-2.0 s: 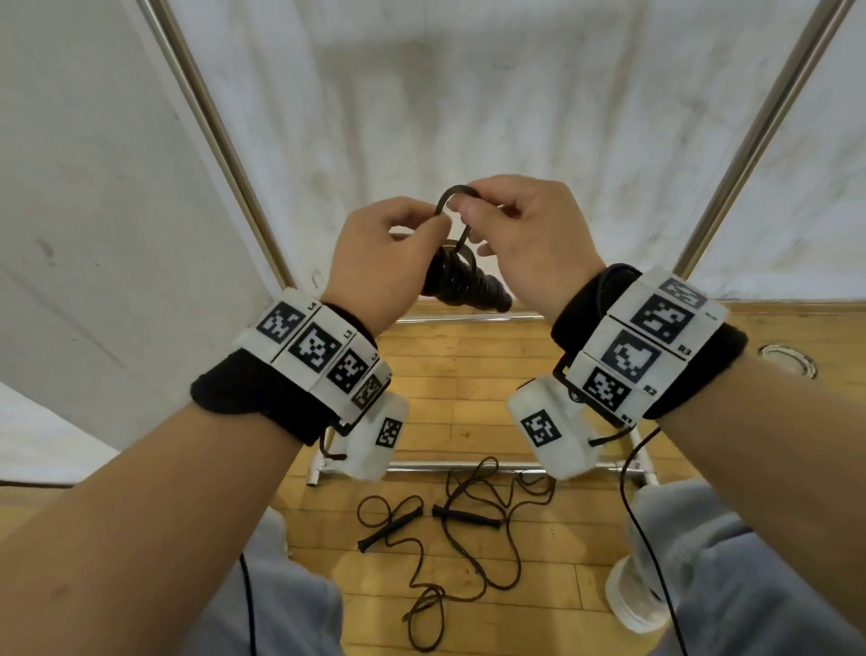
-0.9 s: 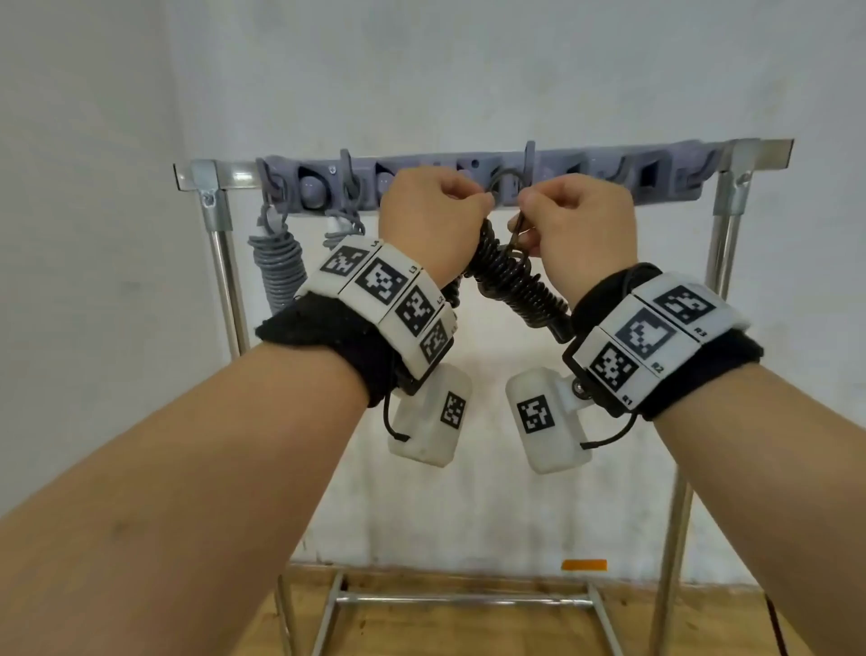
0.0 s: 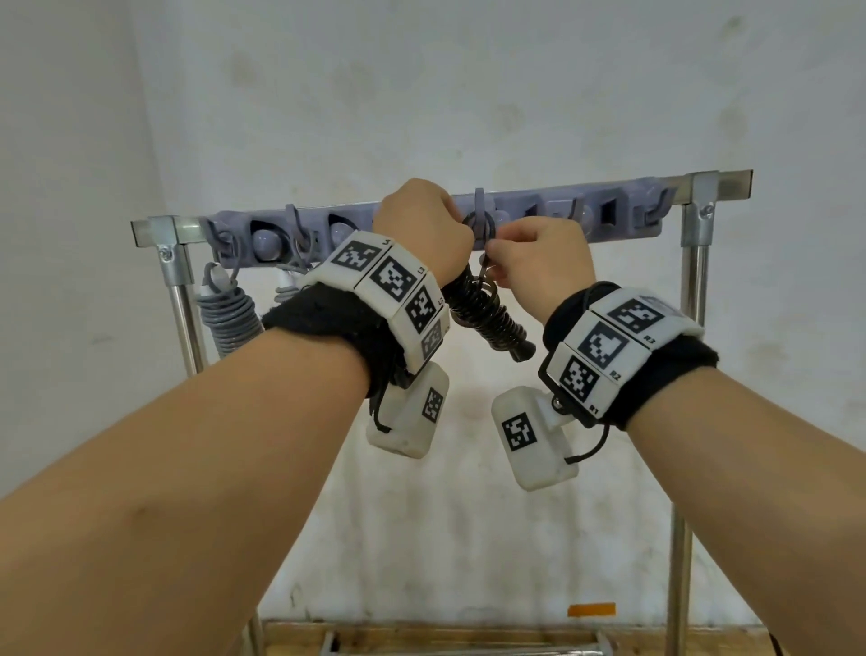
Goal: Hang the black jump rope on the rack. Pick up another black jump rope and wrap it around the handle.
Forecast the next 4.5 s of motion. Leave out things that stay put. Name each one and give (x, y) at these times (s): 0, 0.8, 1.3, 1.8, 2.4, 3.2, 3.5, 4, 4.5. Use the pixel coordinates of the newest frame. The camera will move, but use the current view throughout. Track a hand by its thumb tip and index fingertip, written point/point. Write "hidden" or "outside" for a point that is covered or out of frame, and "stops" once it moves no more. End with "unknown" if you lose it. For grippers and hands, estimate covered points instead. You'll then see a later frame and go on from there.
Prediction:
coiled black jump rope: (483, 308) (363, 469) hidden hidden hidden hidden hidden hidden hidden
left hand: (452, 217)/(463, 220) outside/(386, 651) outside outside outside outside outside outside outside
right hand: (491, 243)/(479, 253) (421, 631)/outside outside outside outside outside outside (421, 641)/outside (470, 623)/outside

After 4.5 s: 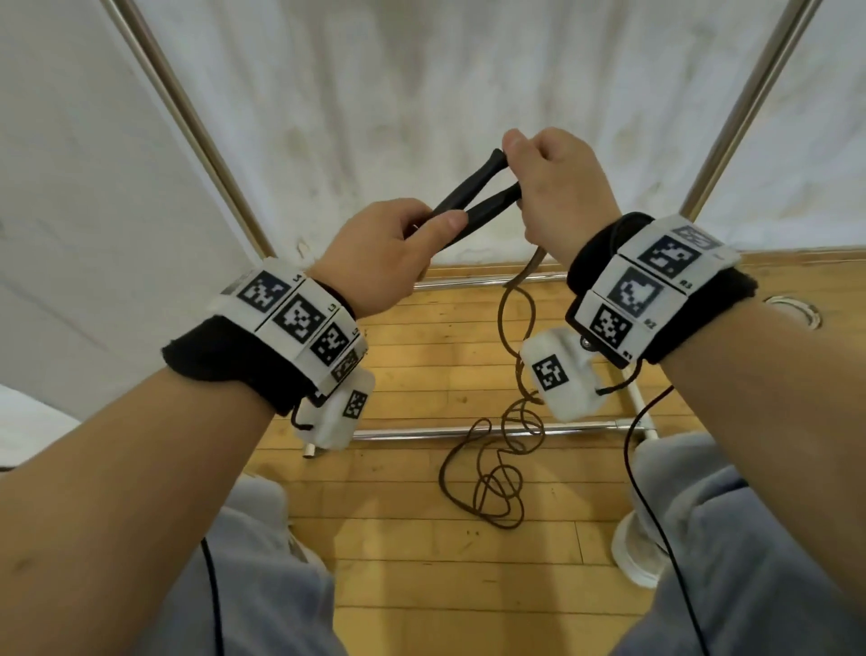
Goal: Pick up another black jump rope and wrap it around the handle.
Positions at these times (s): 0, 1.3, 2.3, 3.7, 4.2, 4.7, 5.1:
black jump rope with two handles: (467, 210) (472, 227) (390, 146) (297, 165) (363, 204) (457, 285) (467, 278)
left hand: (459, 202)/(438, 248) (461, 246)/(456, 262) (406, 164)/(417, 184) (327, 182)/(339, 181) (361, 227)/(350, 223) (437, 309)/(439, 310) (447, 301)/(464, 293)
right hand: (507, 123)/(517, 168) (522, 155)/(515, 178) (453, 227)/(440, 261) (422, 294)/(434, 313) (455, 259)/(460, 270) (467, 212)/(485, 241) (486, 211)/(502, 251)

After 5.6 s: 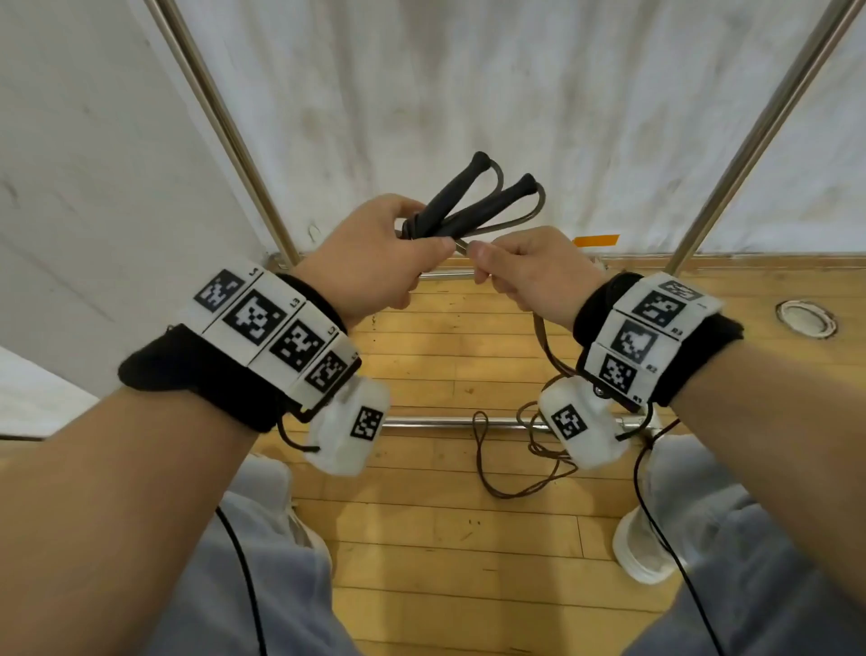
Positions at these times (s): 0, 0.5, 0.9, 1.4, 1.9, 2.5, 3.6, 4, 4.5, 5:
black jump rope with two handles: (449, 216) (435, 210) (435, 210) (449, 233) (430, 233) (466, 293) (430, 198) (434, 209) (415, 221) (421, 244)
left hand: (453, 239)/(451, 227) (439, 222)/(421, 221) (441, 224)/(422, 231) (450, 250)/(429, 247) (410, 265)/(396, 241) (432, 300)/(461, 287) (442, 206)/(424, 199) (439, 224)/(418, 208) (421, 229)/(401, 219) (414, 262)/(400, 243)
right hand: (465, 238)/(474, 282) (446, 264)/(451, 307) (447, 268)/(447, 314) (471, 244)/(462, 286) (430, 294)/(462, 323) (507, 199)/(519, 234) (437, 276)/(446, 308) (452, 286)/(451, 313) (454, 249)/(491, 300) (492, 222)/(489, 273)

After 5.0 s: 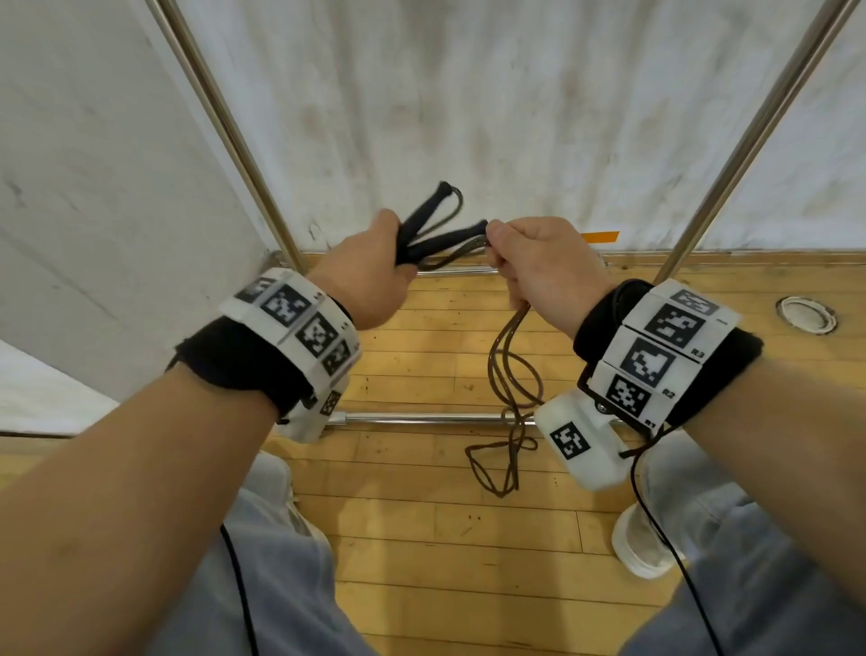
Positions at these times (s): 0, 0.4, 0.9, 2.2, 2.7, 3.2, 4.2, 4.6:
black jump rope with two handles: (419, 239) (438, 260) (471, 288) (457, 203) (447, 200) (435, 187) (431, 269) (480, 300)
left hand: (413, 258)/(400, 239) (441, 278)/(412, 261) (456, 297)/(469, 284) (463, 228)/(446, 195) (453, 203)/(446, 215) (443, 190)/(442, 209) (416, 288)/(412, 266) (488, 317)/(473, 302)
right hand: (490, 218)/(487, 268) (462, 242)/(453, 269) (500, 194)/(497, 239) (465, 238)/(469, 296) (465, 253)/(458, 272) (483, 217)/(494, 268) (470, 243)/(476, 274) (482, 219)/(501, 249)

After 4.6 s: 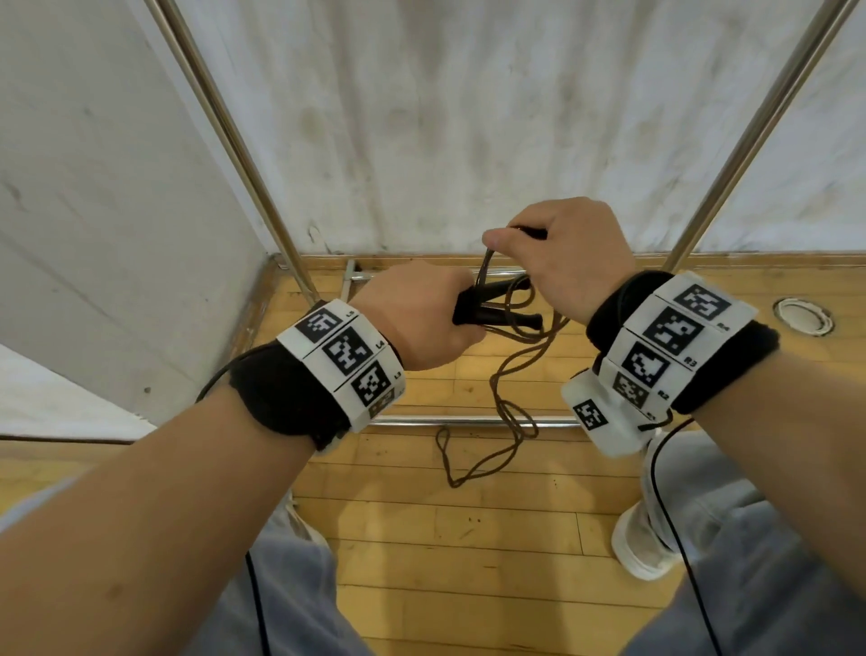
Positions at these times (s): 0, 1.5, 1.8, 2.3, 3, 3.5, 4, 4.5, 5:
black jump rope with two handles: (480, 303) (420, 232) (419, 256) (421, 231) (457, 175) (393, 217) (469, 292) (482, 298) (485, 206)
left hand: (488, 320)/(474, 305) (425, 234)/(410, 243) (422, 253)/(412, 253) (427, 235)/(425, 242) (455, 171)/(461, 202) (397, 227)/(374, 206) (469, 316)/(455, 279) (494, 316)/(478, 306) (504, 221)/(488, 221)
right hand: (482, 222)/(501, 253) (501, 215)/(496, 247) (549, 188)/(538, 203) (546, 241)/(541, 212) (438, 265)/(431, 294) (454, 243)/(501, 280) (478, 228)/(484, 259) (492, 211)/(513, 246) (501, 193)/(497, 216)

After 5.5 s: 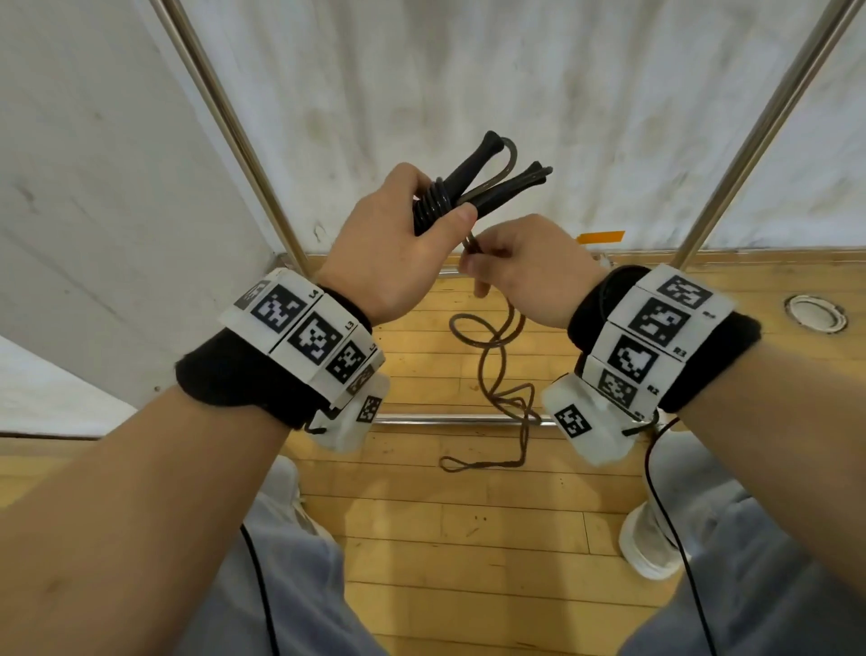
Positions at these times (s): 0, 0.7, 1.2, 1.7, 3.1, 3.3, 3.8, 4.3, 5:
black jump rope with two handles: (453, 199) (408, 208) (425, 259) (474, 294) (461, 179) (416, 162) (401, 220) (465, 290) (481, 270)
left hand: (468, 199)/(441, 198) (417, 215)/(385, 198) (411, 269)/(405, 251) (483, 305)/(459, 301) (466, 180)/(465, 182) (431, 164)/(420, 158) (405, 226)/(390, 203) (456, 307)/(453, 283) (500, 282)/(479, 273)
right hand: (462, 254)/(466, 281) (456, 257)/(468, 284) (458, 262)/(490, 295) (494, 225)/(527, 242) (473, 275)/(454, 284) (446, 278)/(438, 301) (448, 267)/(476, 299) (483, 221)/(490, 243) (487, 214)/(517, 258)

